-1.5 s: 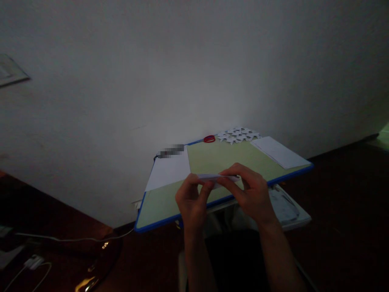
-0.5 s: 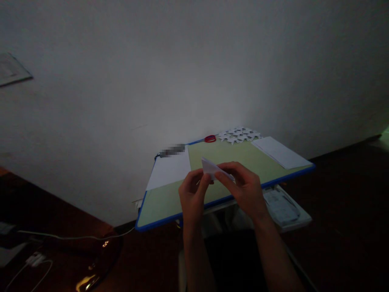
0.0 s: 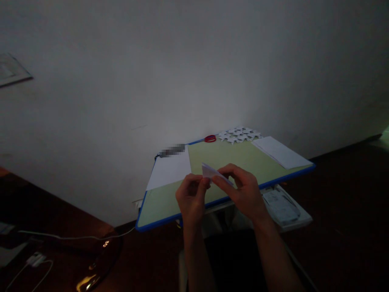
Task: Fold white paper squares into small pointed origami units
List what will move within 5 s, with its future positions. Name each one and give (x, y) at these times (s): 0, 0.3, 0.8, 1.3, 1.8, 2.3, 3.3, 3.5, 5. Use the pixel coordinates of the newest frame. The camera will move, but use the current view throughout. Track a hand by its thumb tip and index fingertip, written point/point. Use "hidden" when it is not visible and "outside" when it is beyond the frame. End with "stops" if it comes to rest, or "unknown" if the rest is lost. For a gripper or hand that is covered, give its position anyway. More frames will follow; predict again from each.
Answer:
folded white origami paper: (213, 173) (209, 173) (207, 177) (206, 176) (207, 176) (213, 179) (212, 166) (208, 167) (204, 172)
left hand: (209, 179)/(205, 182) (205, 177)/(204, 173) (207, 180)/(207, 170) (208, 180)/(209, 166) (207, 179)/(205, 168) (205, 180)/(202, 174) (212, 177)/(209, 172) (208, 176)/(204, 169) (205, 174)/(203, 177)
right hand: (215, 178)/(216, 178) (213, 178)/(211, 177) (212, 180)/(211, 166) (212, 179)/(210, 165) (214, 179)/(210, 166) (219, 180)/(222, 163) (215, 176)/(219, 170) (213, 179)/(216, 172) (218, 181)/(213, 173)

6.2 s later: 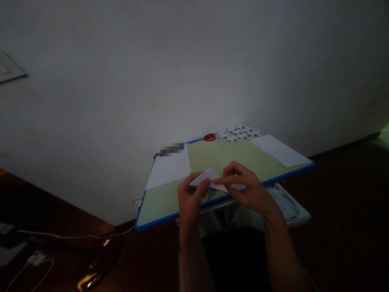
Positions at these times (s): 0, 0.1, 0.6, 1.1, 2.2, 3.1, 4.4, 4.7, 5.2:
left hand: (210, 180)/(208, 177) (212, 181)/(211, 179) (215, 183)/(214, 181) (215, 180)/(210, 169) (210, 176)/(208, 177) (205, 177)/(205, 179) (205, 175)/(203, 174) (218, 181)/(212, 174) (220, 184)/(216, 180)
right hand: (224, 185)/(211, 181) (224, 187)/(212, 180) (220, 190)/(217, 188) (219, 174)/(216, 166) (215, 179)/(212, 166) (215, 184)/(212, 178) (218, 175)/(215, 176) (220, 172)/(218, 174) (217, 175)/(218, 177)

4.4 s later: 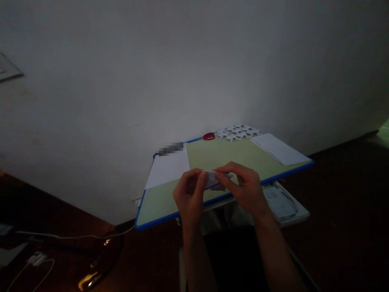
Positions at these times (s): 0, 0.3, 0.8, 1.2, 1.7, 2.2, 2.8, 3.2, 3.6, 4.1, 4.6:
left hand: (204, 175)/(202, 173) (217, 180)/(211, 174) (218, 183)/(215, 180) (221, 184)/(218, 180) (211, 179)/(211, 177) (202, 175)/(202, 177) stops
right hand: (217, 175)/(214, 176) (219, 172)/(216, 174) (216, 175)/(217, 177) (217, 174)/(219, 178) (214, 178)/(214, 181) (213, 180)/(210, 180) (214, 181)/(211, 180) (215, 186)/(214, 181) (216, 178)/(212, 180) (215, 180)/(212, 179) (214, 186)/(211, 179)

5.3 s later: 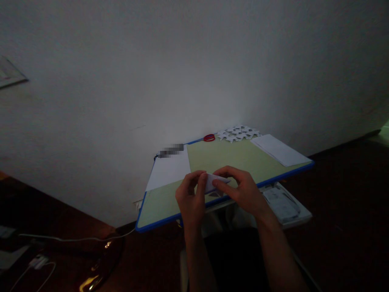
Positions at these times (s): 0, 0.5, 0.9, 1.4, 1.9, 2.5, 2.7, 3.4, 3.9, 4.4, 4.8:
folded white origami paper: (212, 182) (213, 171) (203, 172) (204, 172) (206, 173) (204, 171) (203, 170) (194, 170) (197, 169) (213, 188) (217, 189)
left hand: (205, 176)/(205, 174) (217, 181)/(202, 167) (211, 177)/(203, 172) (213, 176)/(207, 171) (215, 177)/(211, 177) (209, 175)/(207, 174) (208, 175)/(208, 173) (200, 170)/(195, 168) (208, 176)/(185, 162) (214, 187)/(215, 179) (218, 190)/(218, 189)
right hand: (214, 182)/(213, 179) (222, 173)/(229, 171) (214, 182)/(214, 183) (218, 172)/(213, 158) (218, 172)/(219, 174) (217, 178)/(208, 177) (218, 179)/(209, 174) (210, 174)/(210, 163) (217, 171)/(217, 170) (222, 182)/(219, 184) (222, 184)/(219, 186)

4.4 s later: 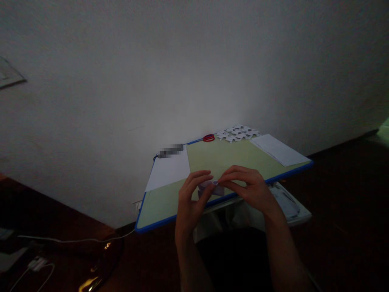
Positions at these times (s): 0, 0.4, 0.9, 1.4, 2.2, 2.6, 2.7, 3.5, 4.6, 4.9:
folded white origami paper: (212, 188) (217, 189) (215, 187) (214, 183) (214, 183) (214, 184) (212, 182) (215, 188) (212, 182) (212, 179)
left hand: (213, 187)/(214, 179) (218, 190)/(218, 190) (215, 184)/(213, 183) (213, 179)/(210, 179) (216, 184)/(214, 182) (213, 181)/(211, 181) (212, 180)/(209, 180) (215, 181)/(213, 182) (208, 176)/(208, 179) (215, 179)/(212, 175)
right hand: (221, 183)/(218, 184) (221, 185)/(219, 187) (219, 180)/(216, 172) (216, 177)/(216, 174) (220, 179)/(219, 175) (217, 178)/(215, 174) (216, 177)/(214, 174) (216, 172)/(215, 169) (213, 172)/(211, 169) (215, 169)/(214, 166)

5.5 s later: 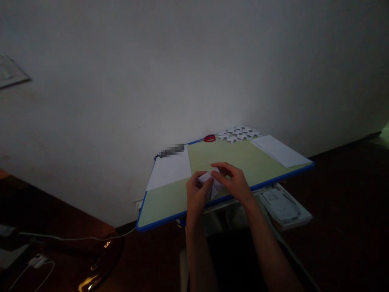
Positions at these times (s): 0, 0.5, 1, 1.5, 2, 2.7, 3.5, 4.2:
folded white origami paper: (213, 182) (212, 182) (207, 177) (209, 173) (214, 172) stops
left hand: (214, 179)/(211, 176) (207, 174)/(208, 177) (203, 172)/(197, 167) (201, 171)/(206, 169) (214, 176)/(213, 177) (217, 177)/(218, 182) (210, 175)/(209, 181) (209, 174)/(207, 180)
right hand: (213, 173)/(211, 167) (212, 174)/(211, 166) (209, 186)/(206, 168) (211, 177)/(209, 169) (215, 173)/(215, 175) (214, 170)/(214, 173) stops

